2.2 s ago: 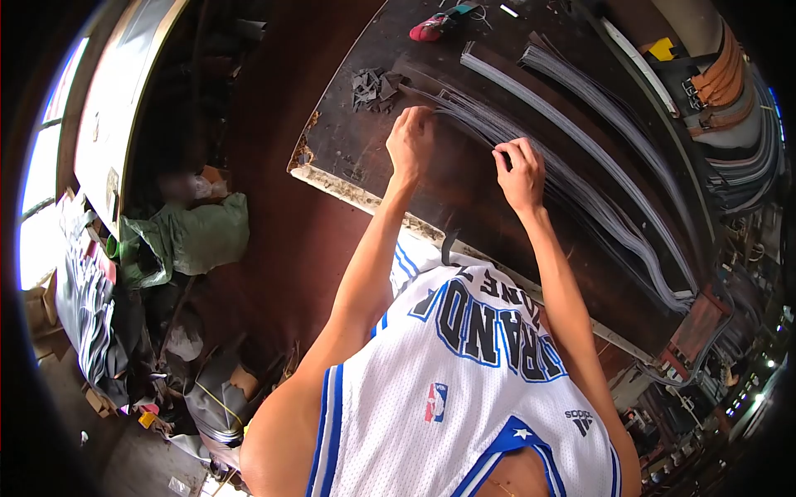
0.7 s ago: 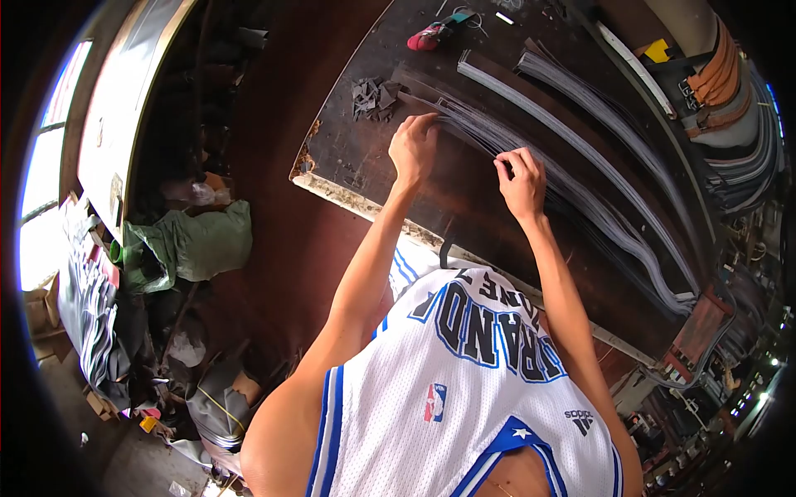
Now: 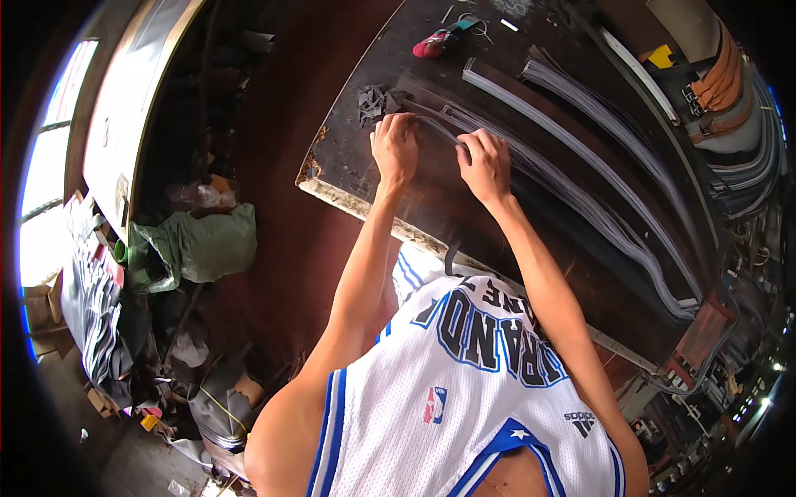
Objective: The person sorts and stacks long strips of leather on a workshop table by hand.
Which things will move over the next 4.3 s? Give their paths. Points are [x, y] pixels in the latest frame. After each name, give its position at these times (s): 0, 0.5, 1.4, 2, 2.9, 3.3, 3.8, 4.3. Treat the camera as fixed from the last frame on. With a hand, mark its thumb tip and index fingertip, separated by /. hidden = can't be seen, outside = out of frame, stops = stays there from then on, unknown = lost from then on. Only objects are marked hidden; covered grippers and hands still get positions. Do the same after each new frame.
bunch of long dark leather strips: [450, 135] [439, 121] [447, 137] [455, 148] [462, 151] [471, 152] [469, 157] [477, 155]
left hand: [411, 128]/[413, 118] [402, 114]/[401, 100] [400, 135]/[402, 127] [404, 127]/[406, 118] [411, 119]/[413, 103] [411, 127]/[413, 117] [399, 147]/[402, 140] [419, 123]/[421, 113]
right hand: [458, 147]/[461, 139] [447, 133]/[449, 127] [454, 147]/[457, 132] [462, 159]/[468, 156] [466, 166]/[483, 169] [474, 165]/[486, 154] [474, 170]/[481, 150] [483, 172]/[489, 163]

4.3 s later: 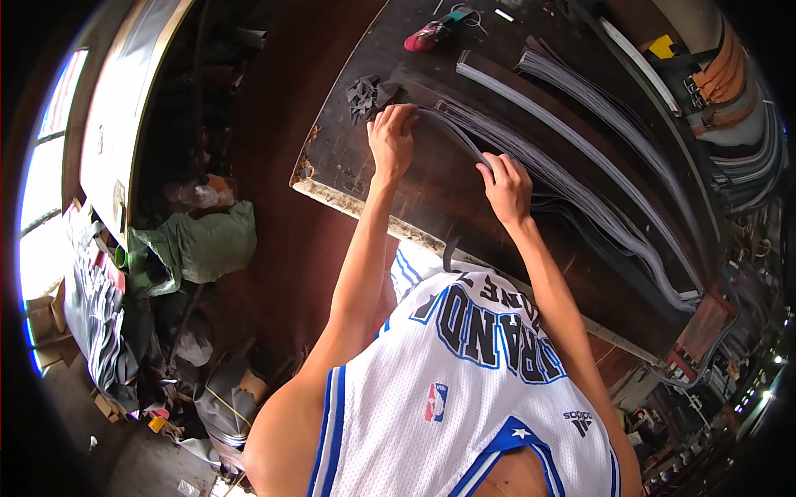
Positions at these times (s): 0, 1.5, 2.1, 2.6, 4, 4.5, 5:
bunch of long dark leather strips: [473, 149] [477, 150] [480, 150] [489, 155] [504, 164] [493, 160] [492, 160]
left hand: [413, 117]/[414, 107] [405, 133]/[409, 123] [411, 133]/[411, 124] [421, 127]/[422, 119] [447, 134]/[444, 124] [428, 127]/[430, 116] [431, 125]/[428, 113]
right hand: [479, 166]/[485, 156] [485, 167]/[491, 148] [486, 170]/[492, 154] [492, 169]/[502, 165] [509, 185]/[517, 176] [496, 176]/[506, 159] [497, 174]/[508, 155]

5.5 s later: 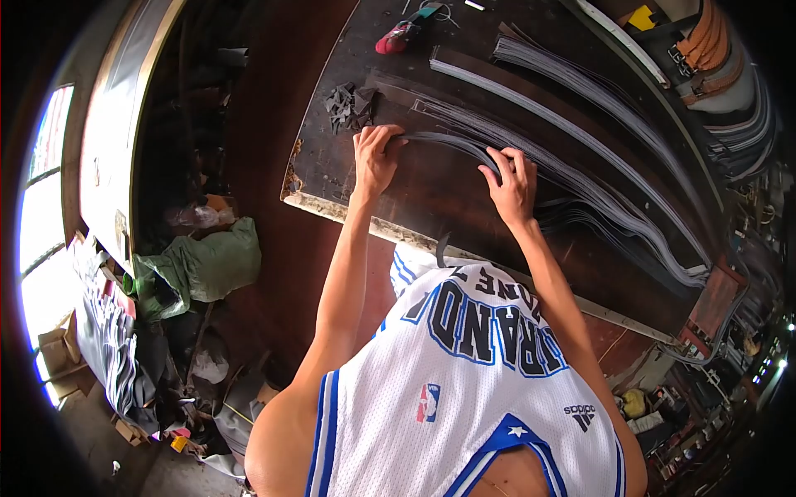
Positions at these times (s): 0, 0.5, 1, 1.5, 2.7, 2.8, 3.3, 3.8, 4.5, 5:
bunch of long dark leather strips: [475, 150] [475, 152] [495, 155] [498, 157] [478, 150] [477, 150] [477, 148] [477, 149] [486, 151] [489, 152]
left hand: [402, 140]/[401, 131] [402, 144]/[400, 135] [431, 137]/[431, 127] [438, 134]/[433, 119] [409, 124]/[408, 111] [410, 122]/[408, 105] [409, 131]/[407, 121] [404, 147]/[404, 137] [418, 129]/[416, 115] [424, 125]/[422, 110]
right hand: [481, 169]/[488, 149] [483, 165]/[490, 154] [506, 171]/[512, 162] [509, 175]/[516, 166] [484, 168]/[490, 150] [483, 165]/[489, 148] [485, 166]/[492, 149] [485, 166]/[491, 146] [493, 166]/[503, 155] [496, 168]/[505, 158]

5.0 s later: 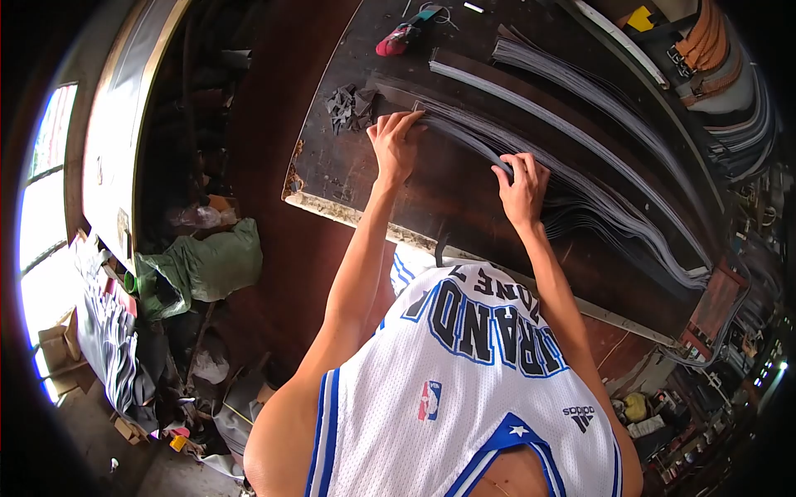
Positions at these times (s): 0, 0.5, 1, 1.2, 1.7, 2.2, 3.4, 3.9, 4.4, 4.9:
left hand: [423, 126]/[422, 112] [433, 130]/[429, 114] [439, 132]/[435, 118] [438, 135]/[434, 122] [420, 141]/[422, 129] [427, 127]/[425, 111] [417, 121]/[417, 103] [413, 122]/[412, 105] [414, 129]/[413, 110] [426, 127]/[424, 105]

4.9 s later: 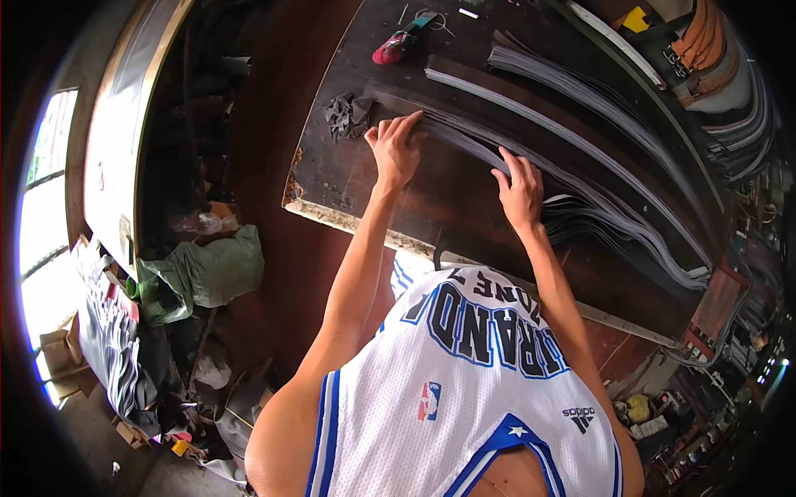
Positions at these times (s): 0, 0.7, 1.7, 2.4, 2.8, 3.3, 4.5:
bunch of long dark leather strips: [486, 155] [487, 154] [490, 155] [503, 159] [504, 160] [505, 160] [494, 153]
left hand: [423, 133]/[421, 112] [424, 139]/[421, 123] [425, 141]/[424, 124] [442, 143]/[443, 118] [444, 143]/[445, 119] [442, 144]/[446, 124] [427, 139]/[431, 112]
right hand: [496, 171]/[501, 150] [497, 175]/[502, 154] [500, 171]/[504, 155] [513, 178]/[520, 158] [513, 179]/[521, 157] [514, 179]/[521, 157] [503, 170]/[507, 146]

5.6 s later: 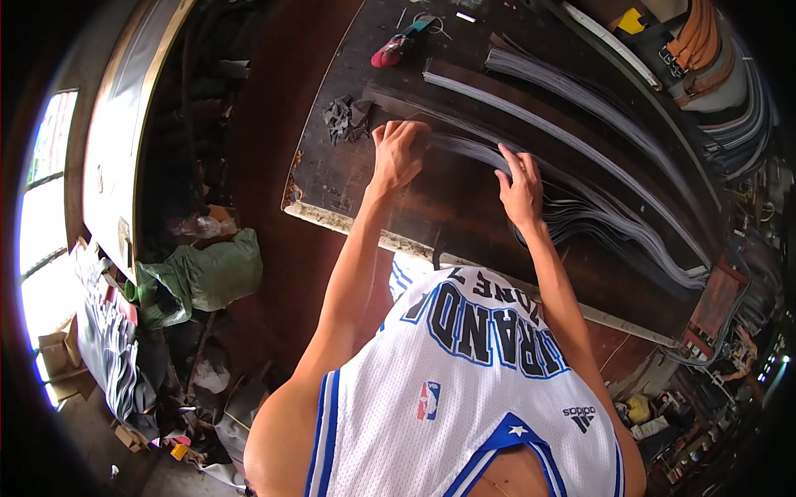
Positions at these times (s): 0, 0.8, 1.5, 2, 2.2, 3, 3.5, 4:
bunch of long dark leather strips: [488, 154] [478, 150] [476, 150] [470, 152] [472, 155] [499, 164] [502, 163] [494, 163]
left hand: [422, 146]/[427, 128] [415, 139]/[416, 112] [417, 142]/[420, 120] [411, 151]/[418, 132] [411, 151]/[416, 132] [436, 144]/[436, 121] [437, 143]/[439, 122] [428, 150]/[433, 132]
right hand: [499, 173]/[502, 145] [490, 169]/[491, 146] [490, 166]/[491, 148] [487, 167]/[483, 140] [483, 169]/[487, 149] [505, 179]/[515, 165] [506, 178]/[516, 161] [501, 178]/[509, 159]

